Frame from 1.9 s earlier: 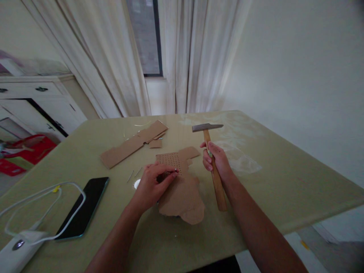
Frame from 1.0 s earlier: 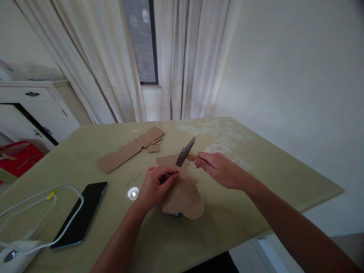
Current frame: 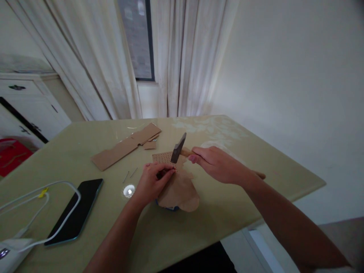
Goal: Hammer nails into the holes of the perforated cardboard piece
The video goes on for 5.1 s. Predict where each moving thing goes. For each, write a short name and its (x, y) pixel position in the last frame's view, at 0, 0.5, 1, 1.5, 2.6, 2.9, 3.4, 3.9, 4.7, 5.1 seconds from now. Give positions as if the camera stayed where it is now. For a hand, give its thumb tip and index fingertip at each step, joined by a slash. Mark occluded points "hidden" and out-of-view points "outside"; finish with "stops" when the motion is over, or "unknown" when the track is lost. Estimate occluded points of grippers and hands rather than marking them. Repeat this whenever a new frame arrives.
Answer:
wooden-handled hammer: (204, 159) (204, 160) (204, 166) (203, 172) (212, 146) stops
small metal nail: (133, 173) (133, 173) (133, 173) (133, 173) hidden hidden hidden hidden (171, 167) (178, 171)
left hand: (174, 171)/(175, 172) (173, 171)/(174, 172) (176, 176)/(176, 171) (177, 178)/(175, 168) (145, 161)/(146, 157) (141, 170)/(139, 166) (136, 173)/(141, 169) (140, 161)/(143, 156) (166, 163)/(164, 164) (172, 168)/(170, 169)
right hand: (188, 157)/(198, 166) (189, 159)/(197, 166) (189, 163)/(197, 170) (189, 167)/(195, 173) (215, 134)/(208, 141) (213, 141)/(211, 149) (208, 143)/(206, 149) stops

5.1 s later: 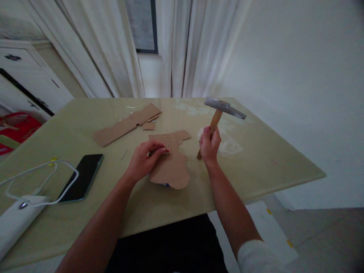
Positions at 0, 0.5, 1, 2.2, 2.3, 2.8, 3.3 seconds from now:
small metal nail: (169, 152) (168, 150) (168, 151) (169, 152) (169, 152) (167, 142) (168, 148)
left hand: (166, 149)/(164, 150) (164, 148)/(165, 149) (164, 148)/(166, 150) (166, 150)/(169, 151) (166, 150)/(169, 151) (167, 139)/(168, 138) (166, 146)/(166, 146)

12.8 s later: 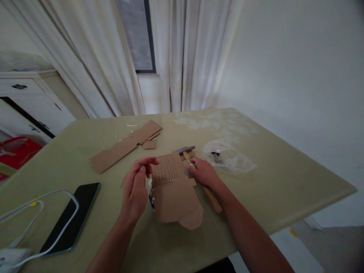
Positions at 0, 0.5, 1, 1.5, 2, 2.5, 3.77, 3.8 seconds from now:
left hand: (144, 166)/(154, 160) (161, 170)/(164, 156) (171, 173)/(172, 172) (169, 172)/(173, 172) (171, 173)/(175, 172) stops

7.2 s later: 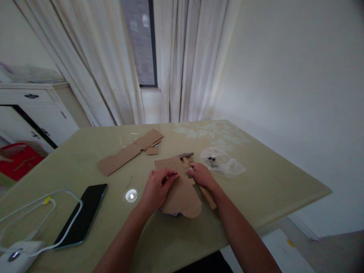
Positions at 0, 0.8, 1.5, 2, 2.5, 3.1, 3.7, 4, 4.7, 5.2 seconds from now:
wooden-handled hammer: (197, 179) (197, 178) (196, 179) (209, 158) (207, 166) (207, 168) stops
right hand: (188, 170)/(188, 172) (190, 171)/(189, 172) (189, 170)/(189, 171) (199, 154)/(201, 158) (199, 168)/(206, 174) (200, 170)/(209, 176) stops

